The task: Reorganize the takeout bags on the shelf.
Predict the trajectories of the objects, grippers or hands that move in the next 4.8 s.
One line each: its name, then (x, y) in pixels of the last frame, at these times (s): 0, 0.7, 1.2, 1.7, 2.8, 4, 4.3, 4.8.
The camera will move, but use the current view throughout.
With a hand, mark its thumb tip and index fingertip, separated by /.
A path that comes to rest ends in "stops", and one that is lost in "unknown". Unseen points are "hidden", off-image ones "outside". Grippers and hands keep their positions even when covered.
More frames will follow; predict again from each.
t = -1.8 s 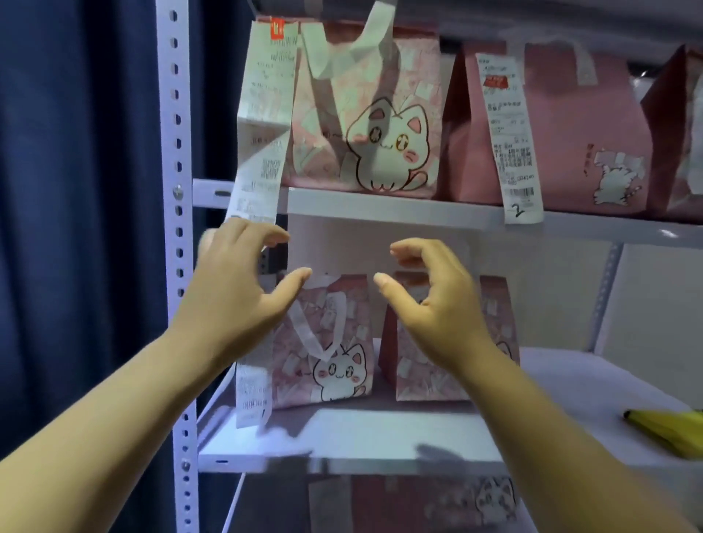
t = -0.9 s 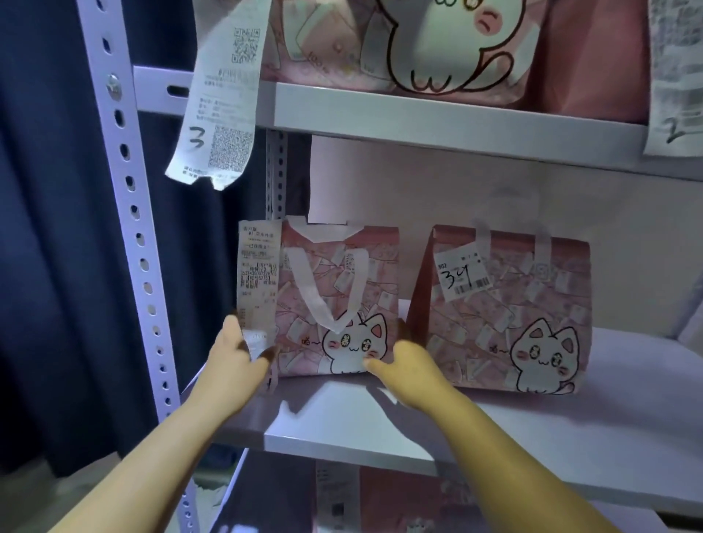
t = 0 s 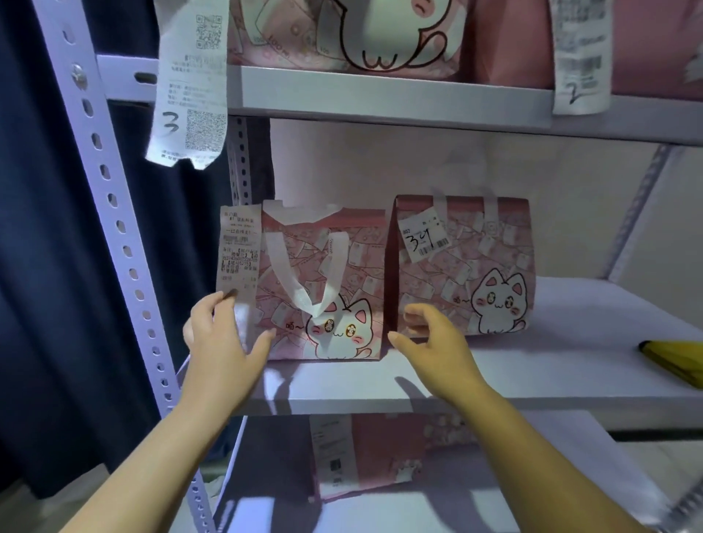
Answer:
pink patterned cat bag with handwritten number label: (464, 267) (464, 267) (468, 269) (493, 281) (500, 280) stops
plain pink bag with coffee receipt: (366, 453) (366, 453) (366, 453) (366, 453) (366, 453) (366, 453) (357, 431) (327, 416)
left hand: (268, 332)/(235, 302) (438, 318)/(412, 289) (435, 331)/(408, 313) (466, 353)/(451, 318) (464, 474)/(459, 453) (333, 491)/(302, 468) (324, 481)/(310, 475) (295, 487)/(276, 470)
right hand: (390, 331)/(400, 305) (523, 310)/(541, 288) (522, 315)/(532, 302) (555, 340)/(568, 318) (552, 456)/(551, 453) (412, 481)/(427, 460) (400, 483)/(410, 464) (381, 494)/(387, 478)

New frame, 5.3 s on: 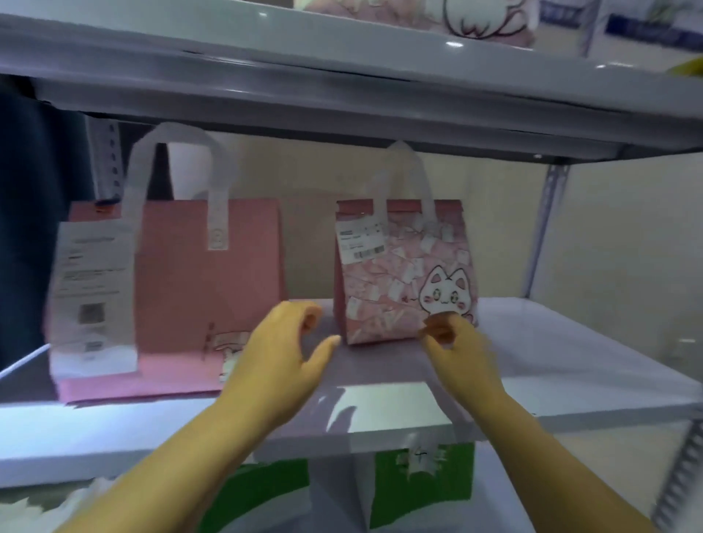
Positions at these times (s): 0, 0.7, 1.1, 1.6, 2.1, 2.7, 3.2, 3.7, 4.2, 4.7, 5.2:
green Mister Pizza bag with printed label: (261, 495) (261, 495) (261, 495) (261, 495) (261, 495) (261, 495) (261, 495) (240, 441) (198, 489) (184, 503) (184, 503)
left hand: (341, 333)/(325, 306) (381, 330)/(360, 305) (388, 346)/(366, 313) (382, 360)/(355, 323) (380, 438)/(365, 405) outside outside/(182, 522) outside outside outside outside
right hand: (422, 334)/(422, 323) (459, 321)/(470, 311) (483, 336)/(497, 320) (486, 351)/(497, 329) (497, 413)/(502, 405) outside (300, 512)/(308, 480) outside/(282, 523) outside outside outside

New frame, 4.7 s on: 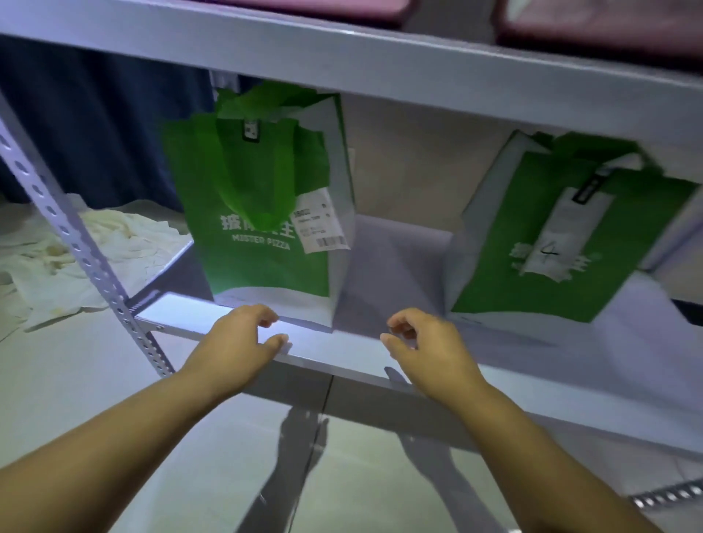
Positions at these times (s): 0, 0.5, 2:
green Mister Pizza bag marked 14: (560, 242) (560, 242) (472, 265)
left hand: (284, 328)/(277, 312) (452, 339)/(433, 315) (406, 335)/(398, 305)
right hand: (383, 332)/(386, 322) (580, 361)/(585, 352) (506, 360)/(517, 341)

